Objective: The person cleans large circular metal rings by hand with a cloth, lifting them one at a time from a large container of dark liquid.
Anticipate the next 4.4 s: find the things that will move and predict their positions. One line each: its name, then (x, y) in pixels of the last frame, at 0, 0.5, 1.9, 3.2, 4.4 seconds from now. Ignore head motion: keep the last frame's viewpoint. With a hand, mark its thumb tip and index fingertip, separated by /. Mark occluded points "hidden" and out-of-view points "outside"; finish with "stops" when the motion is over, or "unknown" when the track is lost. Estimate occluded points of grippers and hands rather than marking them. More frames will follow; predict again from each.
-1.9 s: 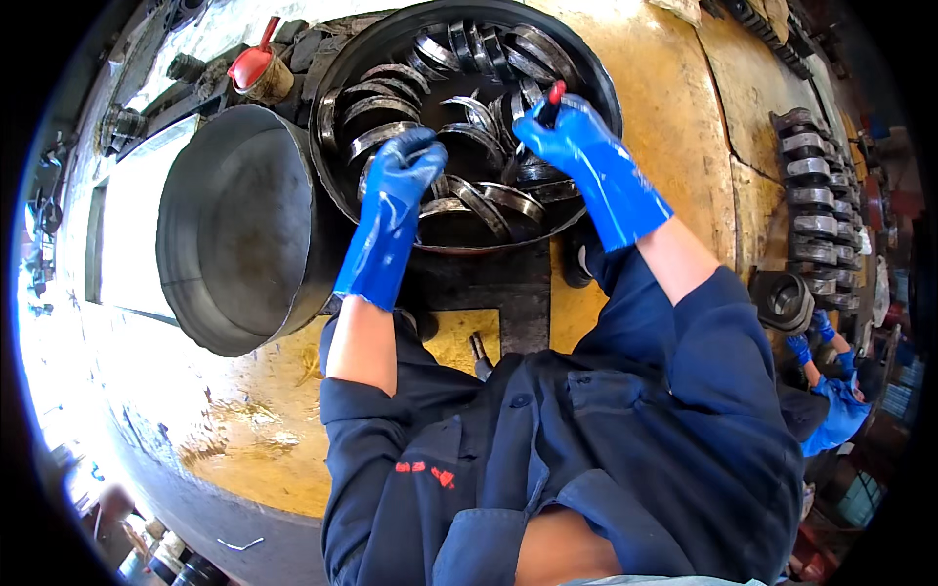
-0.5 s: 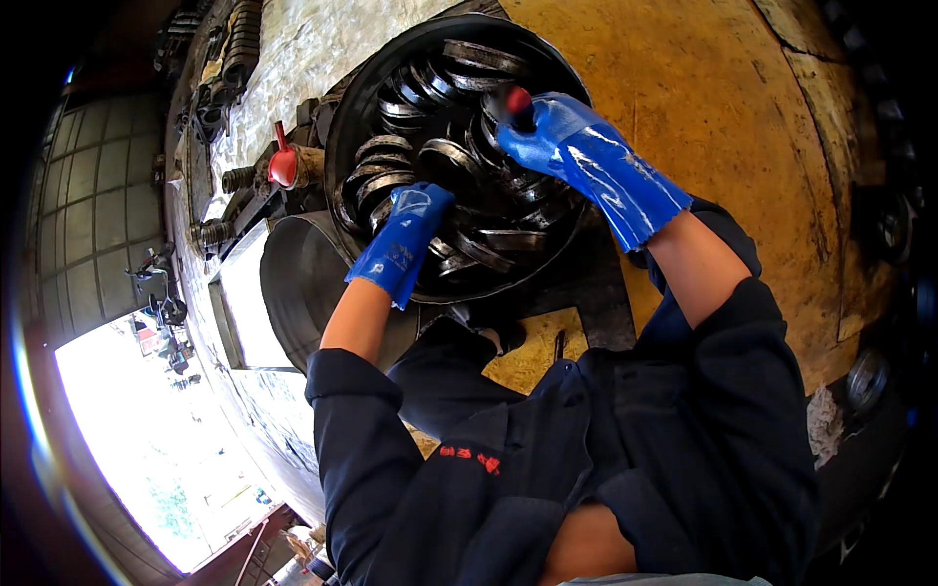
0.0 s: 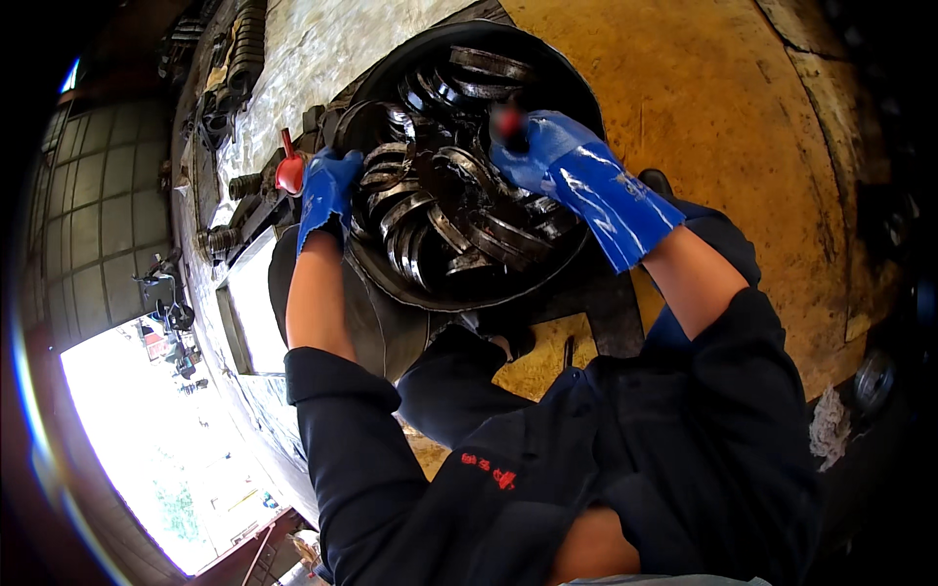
red-tipped brush: (510, 127) (499, 130) (513, 110) (521, 94) (505, 141)
oily metal ring: (372, 132) (348, 230) stops
stack of oily metal rings: (501, 237) (501, 237) (416, 211) (374, 123) (374, 123)
oily metal ring: (472, 265) (472, 265) (472, 265) (528, 268) (429, 69)
left hand: (360, 156)/(350, 164) (354, 190)/(362, 186) (419, 253)/(391, 229) (507, 276)/(501, 262) (423, 76)/(414, 57)
right hand: (500, 154)/(509, 151) (486, 157)/(503, 158) (503, 130)/(505, 123) (512, 114)/(506, 102) (497, 161)/(507, 162)

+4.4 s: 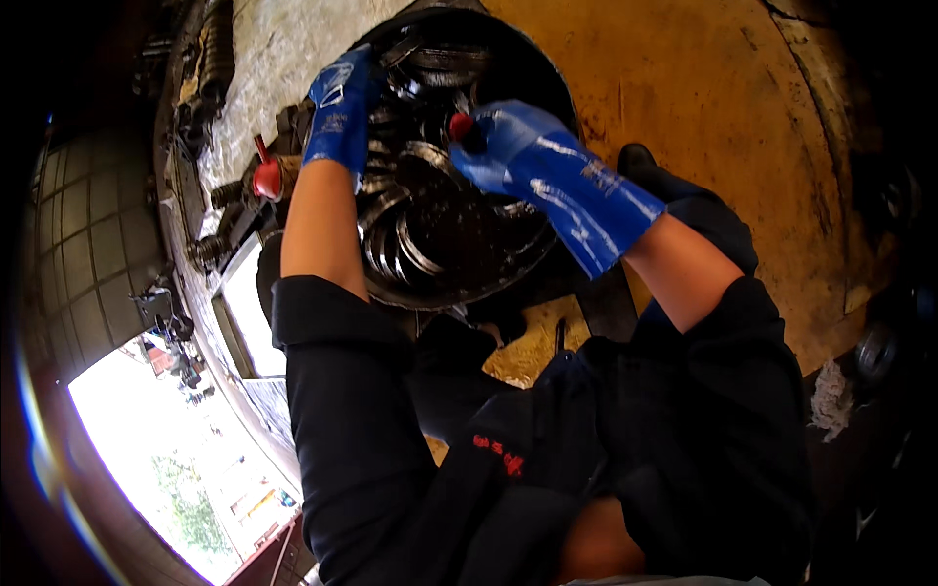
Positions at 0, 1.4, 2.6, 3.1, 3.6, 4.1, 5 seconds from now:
red-tipped brush: (465, 130) (448, 183) (486, 112) (479, 213) (497, 257) (503, 243) (462, 151)
shiny metal ring: hidden hidden hidden (494, 185) (459, 231) (456, 231) (443, 230)
oily metal ring: (384, 62) (303, 169) stops
left hand: (381, 68)/(371, 49) (454, 222)/(453, 216) (457, 195)/(473, 185) (453, 181)/(483, 166) (406, 235)/(450, 211) (406, 232)/(450, 210) (393, 238)/(417, 221)
right hand: (457, 154)/(469, 152) (430, 207)/(434, 203) (468, 136)/(479, 140) (467, 217)/(462, 211) (483, 264)/(472, 257) (501, 247)/(504, 238) (440, 157)/(457, 162)

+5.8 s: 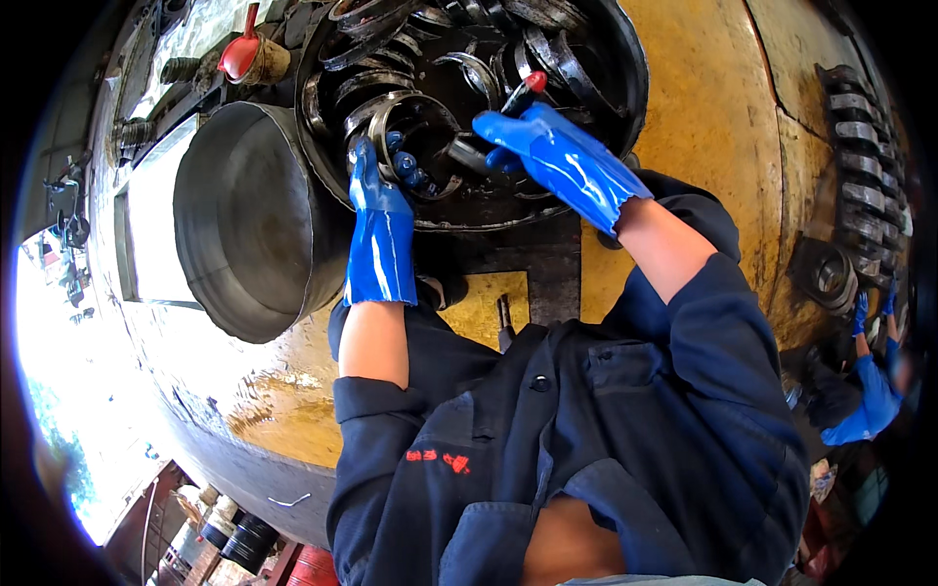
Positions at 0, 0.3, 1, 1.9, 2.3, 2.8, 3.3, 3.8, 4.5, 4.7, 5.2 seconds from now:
red-tipped brush: (506, 111) (484, 142) (484, 147) (486, 131) (496, 114) (466, 157) (530, 160) (491, 115) (502, 105) (509, 88) (462, 130)
shiny metal ring: (418, 144) (437, 153) (448, 156) (441, 145) (444, 162) (438, 162) (455, 167) (450, 158) (459, 138) (447, 147) (417, 169)
left hand: (361, 137)/(380, 131) (383, 135)/(398, 132) (405, 138)/(423, 140) (392, 133)/(414, 136) (401, 135)/(420, 135) (391, 145)/(445, 143) (398, 136)/(462, 138) (431, 130)/(474, 150) (467, 160)/(449, 132) (465, 147)/(451, 129) (432, 188)/(423, 170)
right hand: (485, 129)/(490, 148) (477, 150)/(485, 141) (465, 165)/(479, 162) (461, 163)/(467, 171) (485, 123)/(491, 118) (459, 162)/(457, 155) (521, 165)/(518, 162) (485, 128)/(496, 133) (487, 108)/(497, 124) (493, 99)/(505, 114) (450, 136)/(463, 143)

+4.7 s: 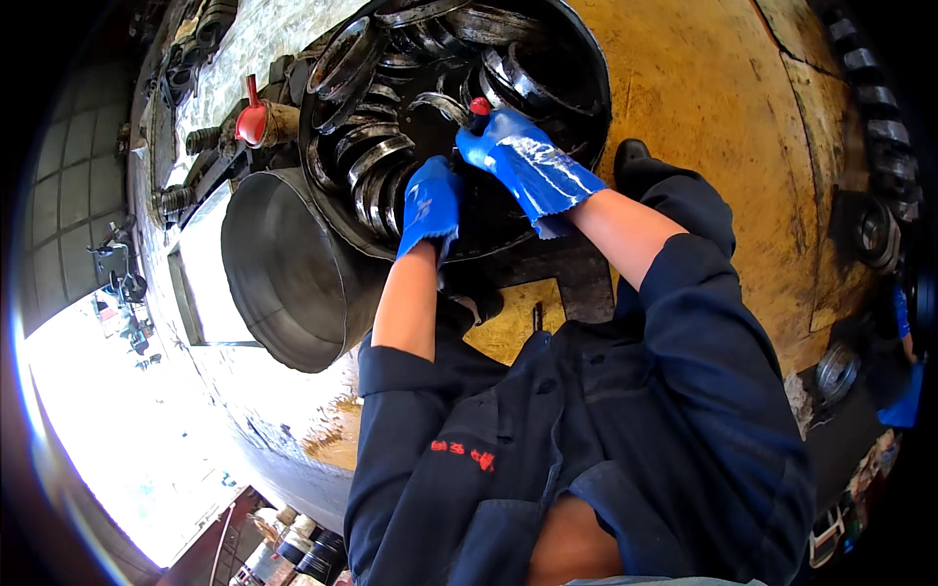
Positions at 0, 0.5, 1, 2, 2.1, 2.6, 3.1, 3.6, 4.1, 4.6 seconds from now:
red-tipped brush: (476, 117) (440, 170) (438, 176) (454, 129) (446, 131) (432, 153) (425, 178) (471, 134) (440, 145) (430, 184)
shiny metal ring: (445, 180) (421, 207) (420, 207) (434, 193) (431, 195) (424, 207) (437, 198) (450, 188) hidden hidden
left hand: (457, 179)/(443, 164) (438, 221)/(428, 205) (443, 221)/(438, 204) (442, 223)/(432, 205) (445, 222)/(435, 204) (444, 226)/(441, 207) (444, 220)/(441, 209) (446, 200)/(435, 184) (447, 209)/(442, 201) (442, 206)/(438, 193)
right hand: (462, 133)/(482, 141) (430, 179)/(446, 180) (430, 189)/(443, 189) (443, 159)/(459, 153) (438, 165)/(453, 158) (437, 175)/(448, 175) (440, 177)/(439, 166) (464, 150)/(478, 149) (433, 173)/(437, 168) (435, 194)/(430, 178)

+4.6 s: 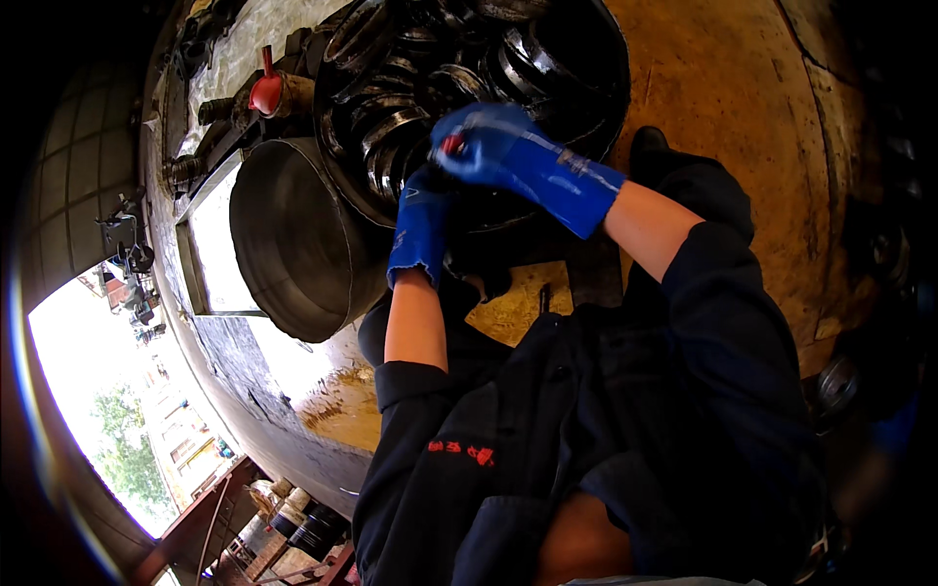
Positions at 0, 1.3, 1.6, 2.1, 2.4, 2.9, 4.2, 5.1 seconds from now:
red-tipped brush: (448, 148) (492, 102) (495, 82) (502, 77) (455, 96) (513, 100) (480, 155) (513, 75)
shiny metal ring: hidden hidden (463, 152) (467, 152) (418, 162) (410, 147) (445, 155) (462, 146)
left hand: (459, 173)/(456, 159) (488, 154)/(478, 138) (460, 182)/(448, 162) (471, 171)/(462, 153) (434, 169)/(431, 149) (384, 157)/(378, 145) (437, 142)/(432, 132) (475, 159)/(474, 147)
right hand: (453, 158)/(449, 141) (489, 111)/(504, 118) (483, 103)/(500, 109) (492, 98)/(489, 97) (450, 125)/(462, 124) (491, 105)/(498, 115) (477, 139)/(457, 125) (494, 89)/(507, 93)

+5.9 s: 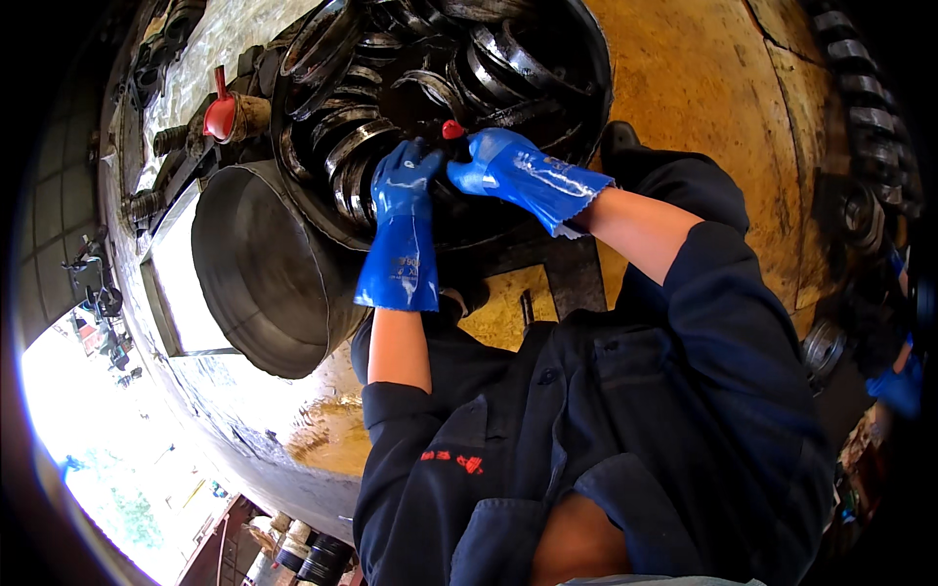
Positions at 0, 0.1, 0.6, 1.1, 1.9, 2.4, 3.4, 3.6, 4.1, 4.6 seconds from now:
red-tipped brush: (454, 144) (458, 139) (467, 126) (460, 129) (478, 103) (454, 122) (487, 146) (486, 135) (456, 125) (450, 189)
shiny metal ring: (437, 179) (433, 178) (419, 185) (420, 194) (437, 156) (414, 179) (430, 182) (415, 162) (393, 185) (406, 187)
left hand: (429, 172)/(425, 147) (424, 175)/(417, 145) (388, 169)/(414, 171) (397, 165)/(406, 159) (447, 185)/(444, 173) (428, 194)/(431, 193) (433, 195)/(422, 204) (394, 185)/(381, 198) (371, 199)/(360, 202) (388, 195)/(381, 199)
right hand: (453, 173)/(471, 164) (451, 166)/(470, 162) (444, 144)/(454, 154) (436, 150)/(449, 162) (459, 106)/(456, 114) (427, 130)/(436, 152) (487, 181)/(503, 180) (471, 175)/(465, 178) (440, 140)/(445, 139) (430, 171)/(409, 156)

